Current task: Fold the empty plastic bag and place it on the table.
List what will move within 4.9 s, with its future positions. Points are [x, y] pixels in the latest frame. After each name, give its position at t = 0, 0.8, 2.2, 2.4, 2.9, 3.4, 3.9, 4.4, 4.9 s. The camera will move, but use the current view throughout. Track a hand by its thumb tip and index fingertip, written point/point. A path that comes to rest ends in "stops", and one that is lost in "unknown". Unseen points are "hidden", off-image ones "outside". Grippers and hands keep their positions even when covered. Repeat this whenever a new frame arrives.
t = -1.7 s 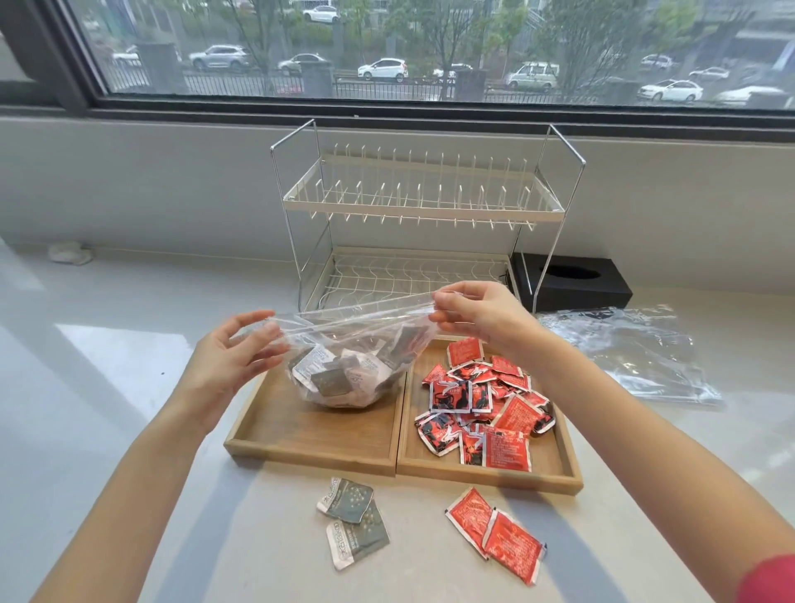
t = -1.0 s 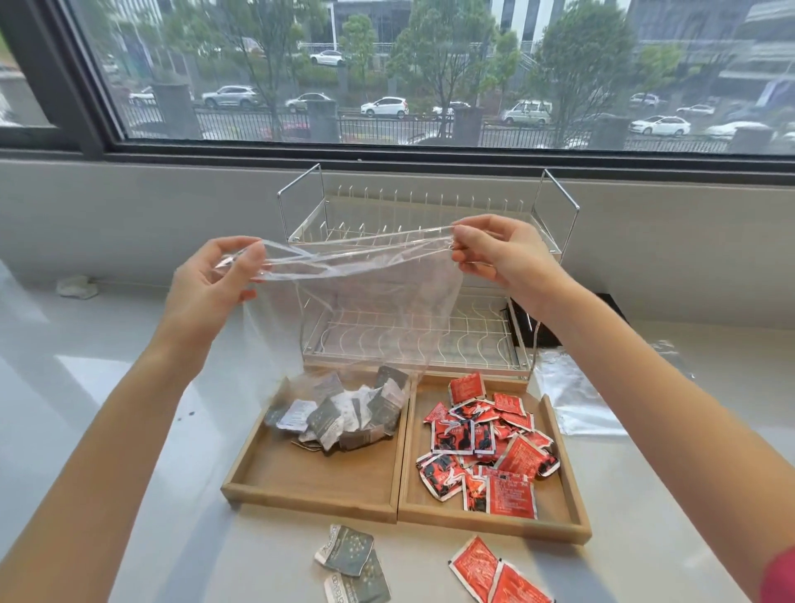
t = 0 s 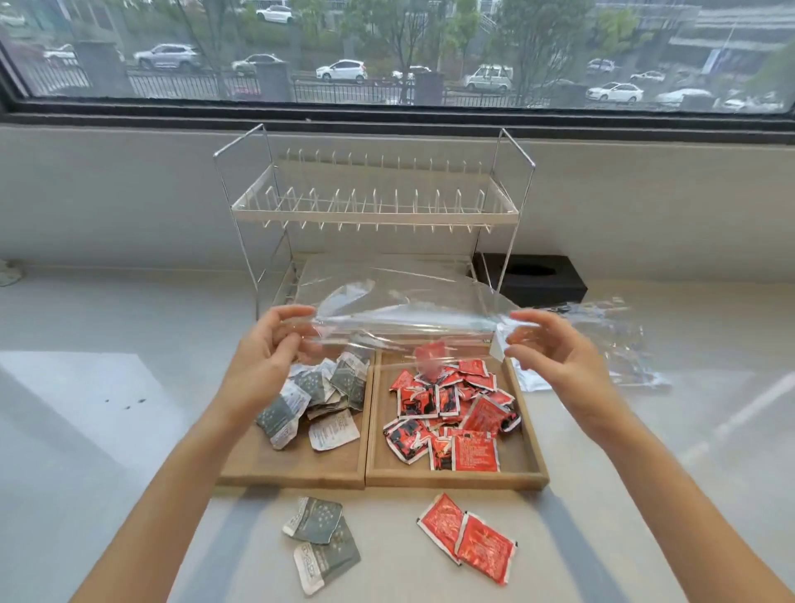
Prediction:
clear zip plastic bag: [407, 317] [404, 422] [410, 386] [440, 386] [571, 359] [693, 359] [696, 273] [607, 308] [593, 332]
left hand: [295, 330]/[316, 309] [304, 455]/[308, 418] [314, 354]/[311, 317] [325, 343]/[344, 309] [471, 304]/[493, 322] [620, 351]/[617, 315] [630, 234]/[623, 225] [552, 341]/[547, 334] [589, 361]/[553, 341]
right hand: [504, 346]/[507, 313] [490, 463]/[491, 442] [527, 354]/[516, 329] [565, 343]/[553, 324] [685, 317]/[684, 310] [787, 309]/[789, 309] outside [701, 346]/[680, 342] [653, 368]/[642, 348]

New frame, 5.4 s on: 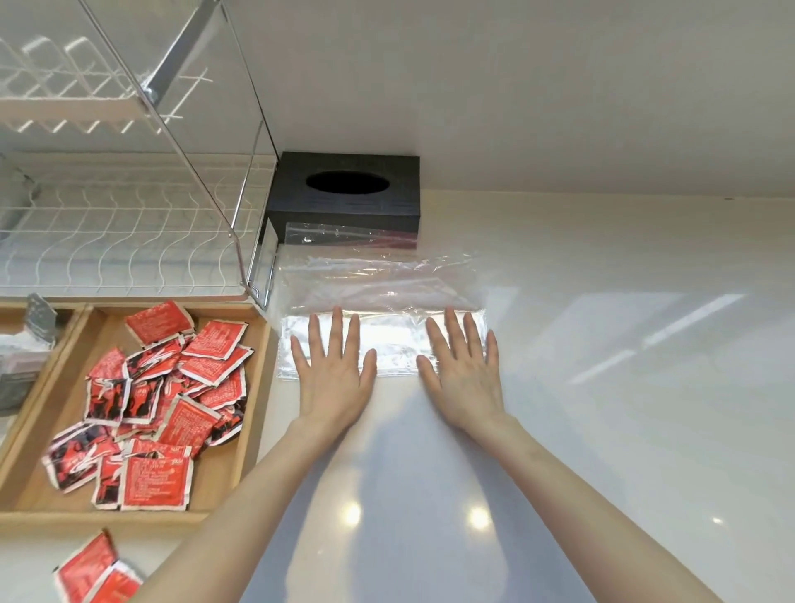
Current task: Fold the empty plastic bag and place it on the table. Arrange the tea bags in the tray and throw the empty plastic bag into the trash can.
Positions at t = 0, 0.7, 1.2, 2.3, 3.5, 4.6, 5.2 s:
red tea bag: [84, 567] [84, 567] hidden [27, 558] [63, 450] stops
red tea bag: [116, 587] [116, 587] [116, 587] [107, 564] hidden [71, 470] [71, 470]
left hand: [372, 352]/[351, 311] [300, 381]/[273, 323] [90, 568]/[122, 490] [28, 556]/[35, 538] outside outside outside
right hand: [424, 358]/[431, 313] [364, 386]/[374, 318] [187, 542]/[195, 495] [93, 561]/[102, 526] outside outside outside

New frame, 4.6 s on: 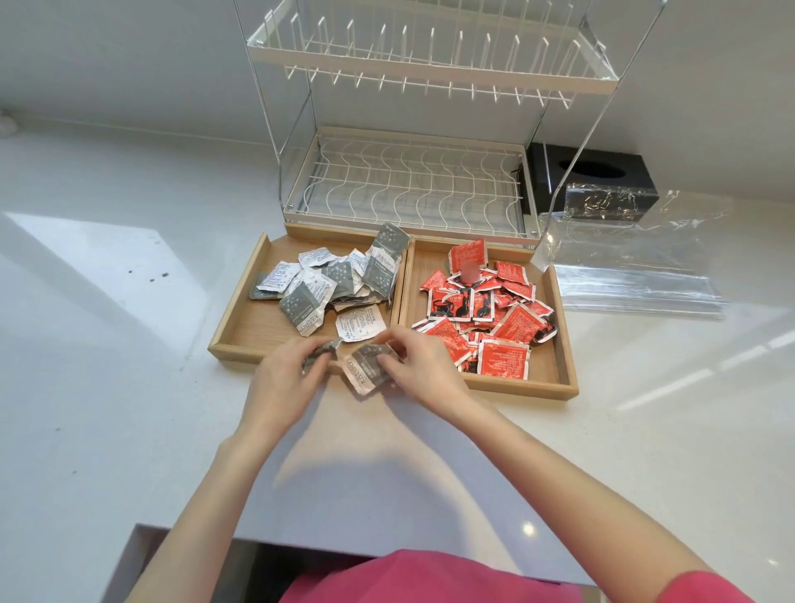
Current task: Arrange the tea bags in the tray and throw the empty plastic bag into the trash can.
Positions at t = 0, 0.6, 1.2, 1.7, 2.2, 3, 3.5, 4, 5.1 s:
clear zip plastic bag: [627, 259] [627, 259] [627, 259] [627, 259] [627, 259] [627, 259] [628, 260] [654, 263] [686, 348]
clear zip plastic bag: [627, 267] [627, 267] [627, 267] [627, 267] [627, 267] [627, 267] [627, 268] [653, 270] [697, 354]
green tea bag: [320, 353] [340, 336] stops
green tea bag: [368, 368] [369, 331] stops
left hand: [326, 353]/[332, 338] [339, 306]/[328, 271] [336, 318]/[330, 271] [383, 280]/[370, 227] [513, 276]/[500, 218] [653, 298]/[645, 249] [624, 294]/[619, 273] [640, 298]/[631, 280] [658, 355]/[658, 347]
right hand: [383, 352]/[373, 341] [381, 293]/[380, 265] [335, 315]/[345, 273] [416, 293]/[418, 239] [551, 297]/[564, 240] [713, 319]/[706, 267] [703, 299]/[678, 273] [722, 338]/[723, 326] [742, 360]/[733, 335]

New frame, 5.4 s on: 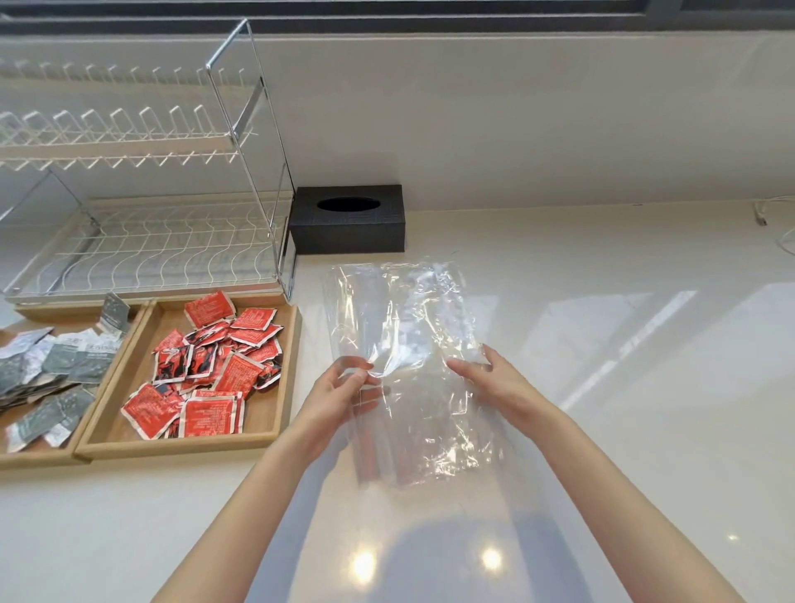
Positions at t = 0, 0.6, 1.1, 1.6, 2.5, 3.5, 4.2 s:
clear zip plastic bag: [407, 373] [413, 368] [395, 386] [215, 521] outside outside outside
clear zip plastic bag: [416, 375] [422, 370] [402, 390] [223, 524] outside outside outside
left hand: [365, 371]/[373, 370] [364, 363]/[368, 355] [332, 386]/[321, 353] [108, 555]/[85, 491] outside outside outside
right hand: [447, 360]/[474, 339] [470, 363]/[469, 355] [450, 375]/[457, 347] [292, 496]/[285, 485] outside outside outside

